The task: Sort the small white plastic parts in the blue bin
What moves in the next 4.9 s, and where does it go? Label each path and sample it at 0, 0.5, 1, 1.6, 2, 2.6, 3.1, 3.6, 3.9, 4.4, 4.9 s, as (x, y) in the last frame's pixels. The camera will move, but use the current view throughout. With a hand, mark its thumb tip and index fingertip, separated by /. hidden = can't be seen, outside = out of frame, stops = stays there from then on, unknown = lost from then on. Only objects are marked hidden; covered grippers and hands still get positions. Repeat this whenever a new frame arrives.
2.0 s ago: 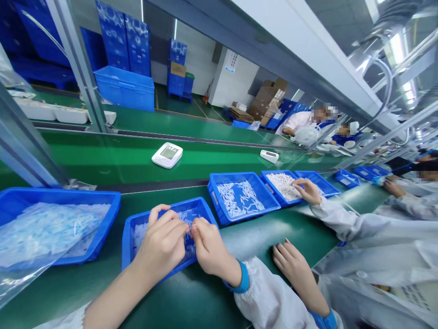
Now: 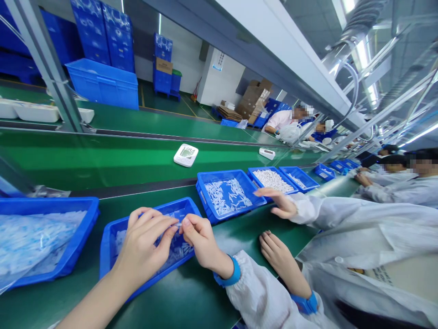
small translucent white plastic part: (179, 225) (177, 227) (174, 227) (176, 226) (175, 227) (172, 229) (173, 230) (177, 224) (178, 223) (177, 225) (229, 190)
left hand: (174, 224)/(179, 224) (173, 226)/(176, 236) (171, 227)/(176, 238) (171, 227)/(175, 236) (168, 228)/(173, 237) (166, 229)/(170, 244) (167, 229)/(171, 244) (171, 223)/(178, 226) (170, 224)/(178, 226) (173, 225)/(179, 232) (163, 220)/(174, 209)
right hand: (184, 219)/(182, 235) (179, 224)/(180, 244) (177, 226)/(180, 244) (178, 220)/(182, 240) (177, 223)/(185, 242) (173, 226)/(180, 245) (175, 225)/(177, 244) (181, 216)/(182, 235) (181, 215)/(182, 234) (179, 217)/(184, 236) (229, 192)/(228, 190)

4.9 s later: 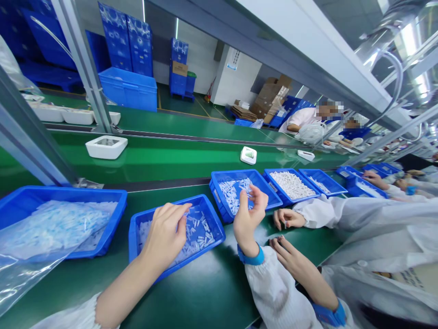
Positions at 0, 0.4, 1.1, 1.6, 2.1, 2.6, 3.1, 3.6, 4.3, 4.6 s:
left hand: (182, 215)/(193, 206) (181, 221)/(193, 220) (190, 221)/(193, 227) (195, 233)/(193, 237) (193, 223)/(188, 231) (188, 220)/(184, 232) (190, 224)/(191, 225) (196, 228)/(197, 229) (190, 228)/(197, 237) (192, 225)/(196, 231)
right hand: (247, 192)/(246, 190) (206, 209)/(210, 220) (191, 232)/(194, 226) (194, 231)/(198, 230) (198, 218)/(197, 225) (192, 232)/(198, 233) (196, 230)/(194, 228) (200, 233)/(194, 232) (200, 239)/(194, 238) (198, 222)/(194, 234)

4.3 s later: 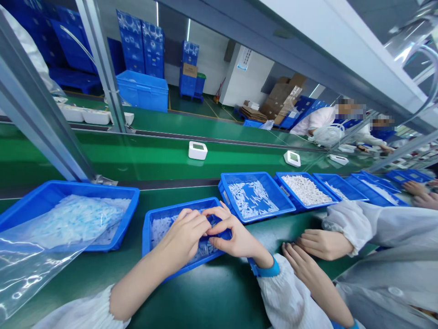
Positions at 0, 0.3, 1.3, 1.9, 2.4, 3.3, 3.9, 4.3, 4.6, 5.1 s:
small translucent white plastic part: hidden hidden hidden (208, 213) (211, 212) (207, 222) (207, 225) (206, 227) (205, 229) (204, 231)
left hand: (200, 229)/(207, 239) (202, 226)/(205, 233) (188, 231)/(194, 230) (192, 226)/(199, 231) (196, 219)/(205, 224) (201, 221)/(206, 227) (202, 223)/(205, 232) (202, 225)/(204, 234) (198, 227)/(202, 239) (197, 227)/(199, 242)
right hand: (209, 241)/(204, 240) (208, 224)/(204, 236) (208, 230)/(208, 231) (211, 215)/(208, 218) (214, 213)/(211, 214) (210, 222)/(217, 229) (211, 225)/(220, 239) (215, 233)/(210, 247) (214, 238)/(208, 253) (213, 235)/(218, 253)

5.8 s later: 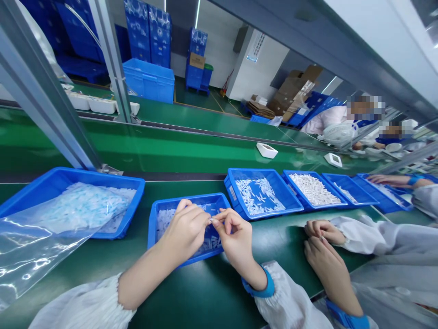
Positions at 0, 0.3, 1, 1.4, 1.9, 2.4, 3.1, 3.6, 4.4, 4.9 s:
left hand: (207, 217)/(210, 224) (206, 213)/(210, 217) (203, 218)/(210, 226) (204, 220)/(211, 232) (204, 220)/(209, 233) (204, 221)/(210, 234) (206, 217)/(212, 221) (210, 216)/(211, 219) (205, 220)/(206, 234) (207, 222)/(208, 237)
right hand: (215, 219)/(228, 235) (216, 216)/(221, 222) (215, 220)/(215, 231) (215, 221)/(216, 232) (214, 222)/(216, 233) (214, 223)/(217, 234) (216, 220)/(215, 228) (220, 219)/(218, 227) (216, 222)/(215, 240) (214, 224)/(216, 243)

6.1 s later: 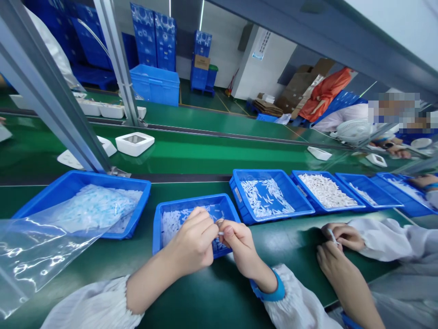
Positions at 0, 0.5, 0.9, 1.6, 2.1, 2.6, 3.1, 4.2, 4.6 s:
left hand: (213, 229)/(214, 244) (212, 228)/(214, 245) (210, 230)/(213, 243) (200, 229)/(206, 216) (192, 230)/(197, 220) (194, 228)/(198, 218) (196, 220)/(203, 215) (204, 222)/(204, 221) (205, 223)/(206, 226)

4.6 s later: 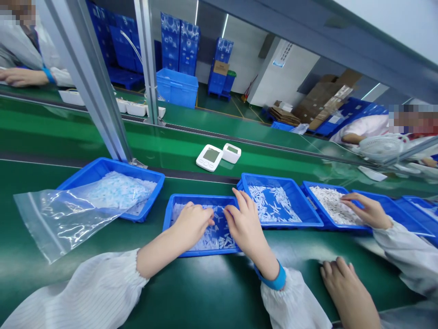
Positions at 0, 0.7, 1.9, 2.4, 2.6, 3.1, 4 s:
small translucent white plastic part: (223, 209) (219, 217) (221, 221) (221, 222) (221, 219) (222, 218) (221, 223)
left hand: (211, 218)/(211, 221) (217, 219)/(214, 221) (218, 219)/(220, 229) (218, 223)/(216, 232) (219, 218)/(221, 224) (216, 215)/(218, 223) (216, 219)/(218, 230)
right hand: (228, 210)/(224, 212) (223, 218)/(225, 222) (226, 228)/(225, 244) (224, 225)/(227, 243) (223, 219)/(234, 235) (224, 218)/(237, 233) (220, 222)/(235, 235)

